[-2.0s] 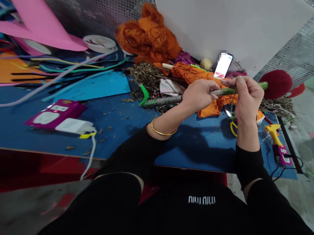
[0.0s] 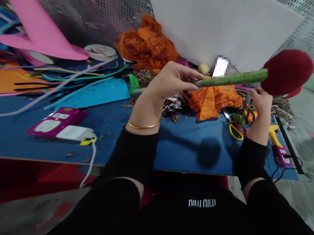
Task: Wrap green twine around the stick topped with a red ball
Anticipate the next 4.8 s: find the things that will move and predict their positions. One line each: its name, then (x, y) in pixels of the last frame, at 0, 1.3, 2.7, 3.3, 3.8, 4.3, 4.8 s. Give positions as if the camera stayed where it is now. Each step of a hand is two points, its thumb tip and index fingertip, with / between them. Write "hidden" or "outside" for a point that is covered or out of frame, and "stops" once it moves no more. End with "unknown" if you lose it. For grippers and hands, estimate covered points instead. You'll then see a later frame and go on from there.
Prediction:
stick topped with a red ball: (206, 82) (215, 80) (213, 97) (210, 100) (208, 98) (189, 80) (211, 86)
green twine: hidden (221, 91) (222, 86) (229, 91) (229, 91) (247, 80) (239, 83)
left hand: (198, 90)/(203, 82) (211, 89)/(215, 81) (215, 100)/(219, 96) (214, 102)/(224, 94) (215, 98)/(221, 100) (193, 84)/(203, 78) (204, 93)/(211, 86)

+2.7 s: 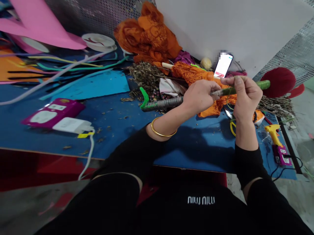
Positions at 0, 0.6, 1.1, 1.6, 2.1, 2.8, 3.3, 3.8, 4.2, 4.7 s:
stick topped with a red ball: (216, 94) (212, 97) (210, 95) (192, 75) (214, 82) (214, 75) (215, 84) (213, 91) (211, 95) (211, 97)
green twine: (226, 82) (233, 88) (233, 88) (251, 78) (244, 79) (227, 84) (232, 90) (233, 87) (229, 82) (236, 87)
left hand: (217, 97)/(221, 93) (216, 98)/(227, 91) (218, 95)/(224, 97) (195, 79)/(206, 73) (206, 89)/(215, 81) (212, 82)/(216, 74) (217, 89)/(221, 83) unknown
right hand: (236, 76)/(227, 82) (236, 74)/(228, 82) (233, 75)/(229, 85) (284, 80)/(283, 77) unknown

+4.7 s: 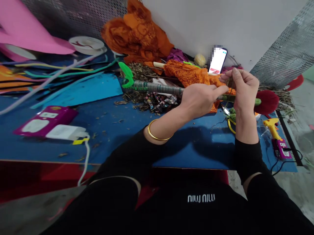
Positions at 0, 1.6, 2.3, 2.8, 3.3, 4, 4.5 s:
stick topped with a red ball: (206, 95) (208, 78) (208, 69) (212, 80) (209, 87) (205, 94) (206, 94)
green twine: (230, 82) hidden (219, 79) (223, 84) (223, 77) (227, 78) (227, 83)
left hand: (214, 95)/(222, 92) (202, 86)/(208, 79) (204, 79)/(209, 68) (211, 86)/(215, 79) unknown

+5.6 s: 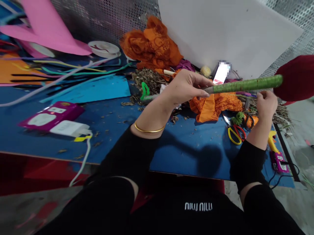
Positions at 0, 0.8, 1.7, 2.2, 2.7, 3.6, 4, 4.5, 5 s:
stick topped with a red ball: (215, 89) (215, 84) (212, 97) (209, 103) (210, 105) (204, 96) (212, 82) (207, 103) (200, 123)
green twine: hidden (225, 91) (229, 91) (233, 94) (230, 93) (246, 97) (233, 93) (209, 114) (215, 121)
left hand: (207, 95)/(214, 89) (210, 92)/(217, 83) (212, 99)/(216, 95) (214, 106)/(217, 103) (215, 105)/(223, 104) (196, 98)/(203, 95) (206, 90)/(210, 85) (202, 110)/(207, 104) (198, 125)/(201, 120)

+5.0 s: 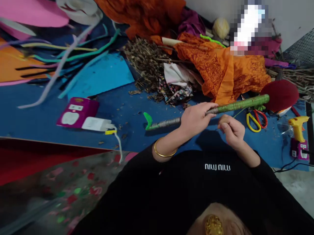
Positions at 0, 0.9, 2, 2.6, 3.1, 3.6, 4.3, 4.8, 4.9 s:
stick topped with a red ball: (216, 111) (211, 118) (213, 119) (199, 103) (199, 100) (240, 88) (239, 60) (237, 72) (237, 74)
green twine: (235, 116) (230, 111) (227, 112) (253, 103) (263, 101) (273, 86) (277, 70) (264, 86) (265, 88)
left hand: (213, 114)/(217, 107) (211, 119)/(216, 116) (217, 120)/(221, 119) (202, 104)/(207, 101) (199, 102)/(204, 97) (229, 102)/(237, 85) (233, 71)/(243, 57) (233, 76)/(238, 69) (235, 77)/(239, 70)
right hand: (220, 124)/(217, 131) (234, 112)/(225, 116) (230, 110)/(224, 110) (280, 106)/(277, 101) (295, 103)/(294, 99) (296, 65)/(282, 80) (270, 87)/(254, 94) (277, 85)/(259, 102) (278, 89)/(259, 106)

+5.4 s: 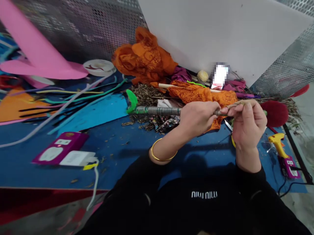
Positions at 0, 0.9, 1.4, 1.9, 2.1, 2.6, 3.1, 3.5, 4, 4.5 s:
stick topped with a red ball: (209, 112) (210, 116) (188, 97) (208, 100) (211, 99) (210, 97) (216, 105) (217, 104) (208, 110) (207, 113)
green twine: (235, 104) (235, 105) (245, 96) (244, 103) (236, 100) (228, 107) (227, 113) (226, 112) (227, 100) (233, 104)
left hand: (214, 113)/(215, 112) (219, 117)/(223, 117) (189, 98)/(199, 95) (201, 105)/(208, 97) (209, 105)/(215, 97) (211, 104)/(216, 96) (214, 108)/(218, 103) (213, 108)/(217, 103) (212, 112)/(214, 111) (223, 113)/(227, 110)
right hand: (247, 102)/(237, 113) (240, 93)/(231, 102) (278, 98)/(277, 92) (253, 95)/(253, 96) (240, 95)/(235, 101) (227, 114)/(218, 118) (237, 104)/(231, 122) (236, 107)/(227, 121) (232, 100)/(225, 104) (235, 96)/(230, 98)

